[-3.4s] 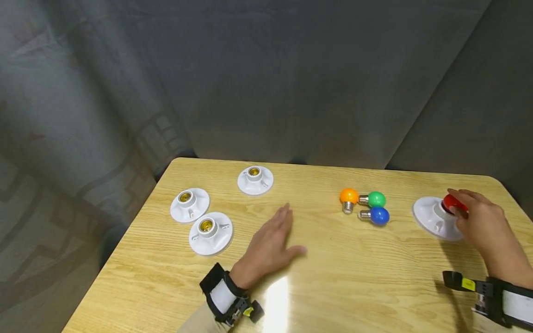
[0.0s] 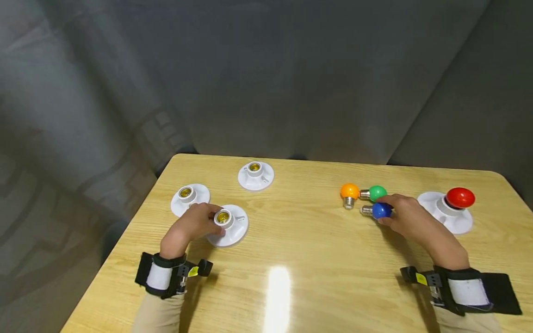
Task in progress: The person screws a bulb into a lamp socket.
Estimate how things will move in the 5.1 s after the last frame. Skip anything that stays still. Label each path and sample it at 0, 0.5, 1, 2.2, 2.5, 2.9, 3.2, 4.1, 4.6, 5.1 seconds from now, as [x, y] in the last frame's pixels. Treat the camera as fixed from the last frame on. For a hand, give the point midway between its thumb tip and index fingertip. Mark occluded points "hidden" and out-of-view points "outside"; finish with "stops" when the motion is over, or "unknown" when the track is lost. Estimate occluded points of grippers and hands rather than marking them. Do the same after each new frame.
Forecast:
blue light bulb: [380, 211] [381, 206] [379, 204] [367, 198] [361, 200] [355, 202] [350, 204] [321, 220] [315, 229] [314, 234]
white lamp socket: [227, 224] [247, 224] [258, 226] [281, 229] [286, 230] [291, 232] [295, 234] [309, 240] [311, 244] [311, 245]
left hand: [225, 224] [245, 222] [258, 225] [280, 228] [287, 230] [293, 232] [297, 234] [313, 243] [317, 243] [317, 242]
right hand: [384, 214] [384, 209] [382, 206] [367, 201] [362, 203] [357, 205] [351, 207] [322, 224] [317, 232] [316, 235]

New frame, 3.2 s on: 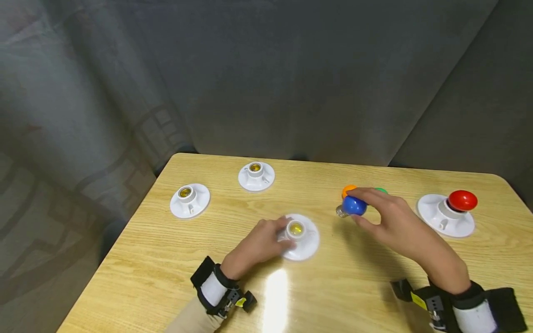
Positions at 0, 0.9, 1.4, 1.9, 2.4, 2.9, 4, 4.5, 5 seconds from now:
blue light bulb: [353, 205] [323, 222] [318, 231] [316, 235] stops
white lamp socket: [297, 235] [310, 241] [313, 245] stops
left hand: [298, 235] [314, 244] [319, 244] stops
right hand: [354, 209] [325, 225] [319, 233] [318, 237] [317, 238] [321, 242] [315, 236] [314, 232] [318, 234]

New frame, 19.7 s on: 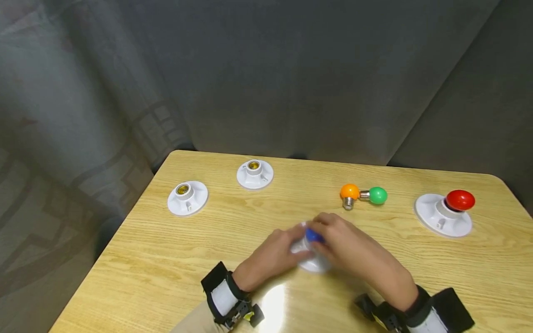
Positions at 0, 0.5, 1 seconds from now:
blue light bulb: [314, 235] [326, 229] [367, 218]
white lamp socket: [311, 248] [321, 243] [359, 232]
left hand: [319, 242] [305, 231] [294, 219]
right hand: [313, 237] [325, 232] [363, 220]

